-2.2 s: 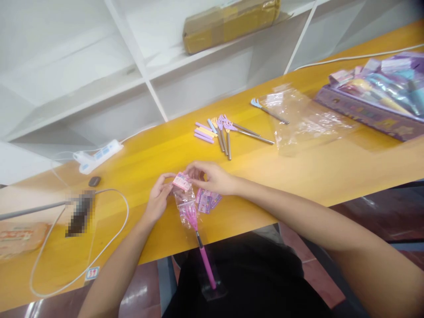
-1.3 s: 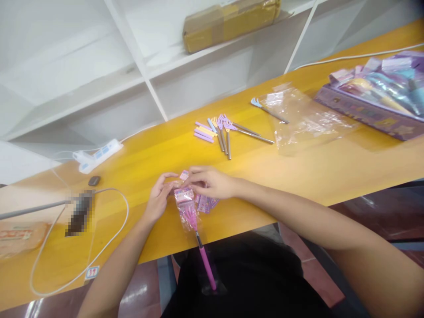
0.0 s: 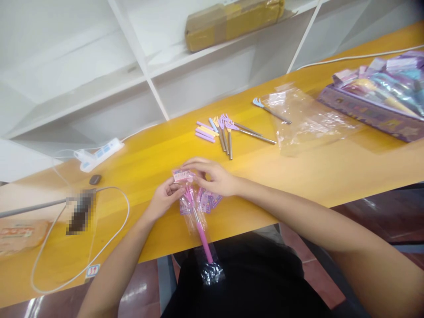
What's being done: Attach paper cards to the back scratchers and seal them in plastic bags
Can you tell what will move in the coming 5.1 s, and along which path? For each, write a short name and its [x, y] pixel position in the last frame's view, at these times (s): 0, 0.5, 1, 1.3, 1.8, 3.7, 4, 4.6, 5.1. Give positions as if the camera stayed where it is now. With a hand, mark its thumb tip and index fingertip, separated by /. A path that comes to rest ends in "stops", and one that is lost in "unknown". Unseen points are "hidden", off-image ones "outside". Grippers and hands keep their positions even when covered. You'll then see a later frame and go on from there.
pink back scratcher in clear bag with card: [198, 223] [192, 224] [190, 226] [192, 227] [197, 226] [391, 89] stops
purple telescopic back scratcher: [252, 134] [252, 134] [252, 134] [252, 134] [252, 134] [252, 134] [252, 134] [248, 130] [204, 144]
left hand: [187, 189]/[187, 179] [183, 189]/[185, 178] [174, 180]/[180, 176] [180, 182]/[185, 180] [181, 184]/[187, 184] [172, 181]/[186, 184] [171, 183]/[185, 185] stops
right hand: [195, 177]/[180, 171] [197, 186]/[181, 180] [197, 190]/[179, 183] [196, 187]/[184, 183] [200, 183]/[189, 183] [376, 97]/[404, 82] [327, 81]/[324, 76] [244, 130]/[245, 131] [198, 148]/[204, 144]

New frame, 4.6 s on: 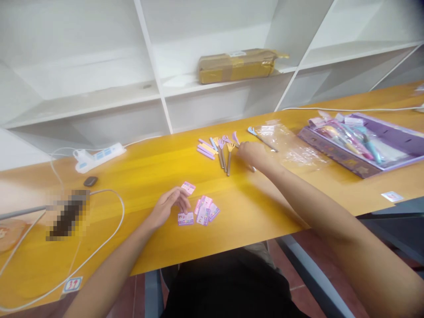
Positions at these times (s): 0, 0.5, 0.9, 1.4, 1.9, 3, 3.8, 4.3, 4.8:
purple telescopic back scratcher: [245, 152] [206, 159] [184, 194] [216, 169] [212, 169] [217, 172] [214, 171] stops
left hand: [179, 191]/[188, 197] [178, 191]/[187, 198] [181, 192]/[183, 197] [184, 191]/[188, 194] [185, 193]/[190, 192] stops
right hand: [242, 152]/[242, 153] [201, 162]/[206, 159] [185, 206]/[187, 203] [212, 158]/[208, 171] [215, 158]/[211, 166] [228, 148]/[228, 151] stops

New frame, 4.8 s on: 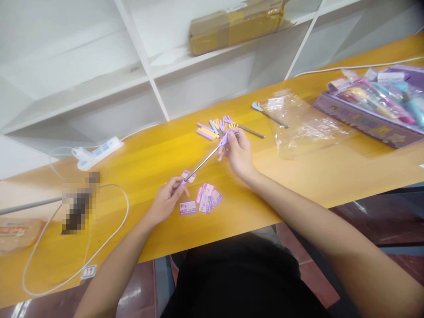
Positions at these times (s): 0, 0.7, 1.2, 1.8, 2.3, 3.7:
purple telescopic back scratcher: [207, 159] [207, 160] [205, 161] [196, 169] [191, 176] [191, 189]
left hand: [184, 186]/[187, 183] [185, 186]/[187, 185] [184, 187]/[185, 189] [183, 185]/[184, 187] [184, 186]/[184, 189] [193, 197]/[186, 206]
right hand: [228, 129]/[226, 136] [226, 132]/[224, 136] [221, 133]/[219, 139] [209, 154]/[204, 150] [201, 166]/[197, 159] [197, 172]/[190, 180]

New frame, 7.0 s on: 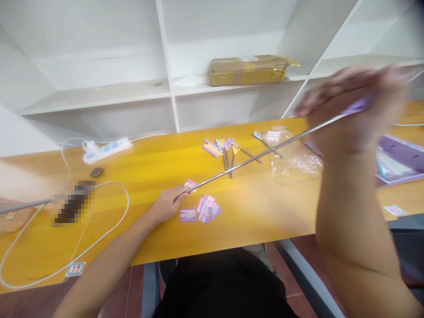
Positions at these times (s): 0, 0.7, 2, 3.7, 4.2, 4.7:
purple telescopic back scratcher: [272, 149] [194, 190] [196, 187] [308, 175] [275, 165] [198, 191]
left hand: [185, 193]/[192, 191] [187, 196]/[194, 189] [189, 193]/[190, 196] [197, 206]/[195, 207] [198, 204]/[198, 206] [192, 197]/[193, 202]
right hand: [391, 77]/[337, 123] [200, 177]/[186, 187] [205, 176]/[194, 187] unknown

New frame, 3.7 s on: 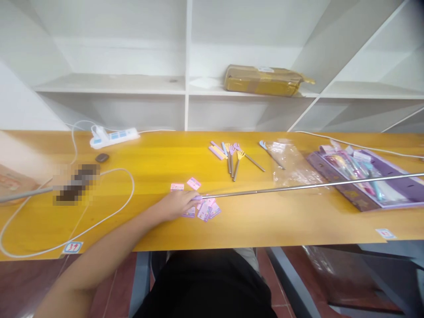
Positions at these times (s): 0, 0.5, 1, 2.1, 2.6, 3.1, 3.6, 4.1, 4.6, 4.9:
purple telescopic back scratcher: [311, 185] [282, 172] [201, 188] [205, 187] [205, 185] [231, 176] [336, 184] [339, 172] [267, 152] [195, 171]
left hand: [199, 202]/[196, 204] [199, 201]/[199, 202] [194, 193]/[194, 198] [194, 193]/[192, 197] [194, 192]/[193, 194] [194, 190]/[198, 187] [198, 202]/[207, 194] [193, 198]/[203, 189] [192, 189]/[197, 182] [187, 183]/[191, 182]

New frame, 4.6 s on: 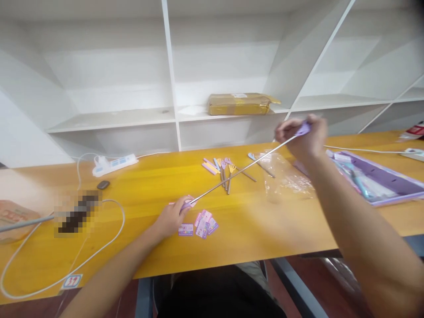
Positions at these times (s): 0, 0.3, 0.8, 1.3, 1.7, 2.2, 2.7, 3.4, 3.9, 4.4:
purple telescopic back scratcher: [248, 166] [190, 189] [191, 196] [201, 194] [189, 188] [190, 187] [189, 199] [203, 186] [202, 189] [194, 199]
clear plastic bag: hidden hidden hidden hidden hidden [274, 170] [197, 179] [194, 198] [168, 185] [168, 186]
left hand: [188, 206]/[193, 200] [183, 202]/[187, 200] [186, 204]/[189, 201] [195, 202]/[197, 202] [183, 197]/[183, 198] [184, 197]/[184, 190] [195, 206]/[196, 204] [197, 211]/[195, 213] [176, 188]/[174, 193] [175, 187]/[176, 194]
right hand: [312, 110]/[281, 129] [203, 161]/[191, 179] [200, 179]/[193, 194] [209, 195]/[215, 198] [260, 168]/[267, 169] [265, 165]/[266, 165] [201, 182]/[200, 181] [198, 191]/[198, 197] [205, 188]/[202, 200] [196, 201]/[196, 211]

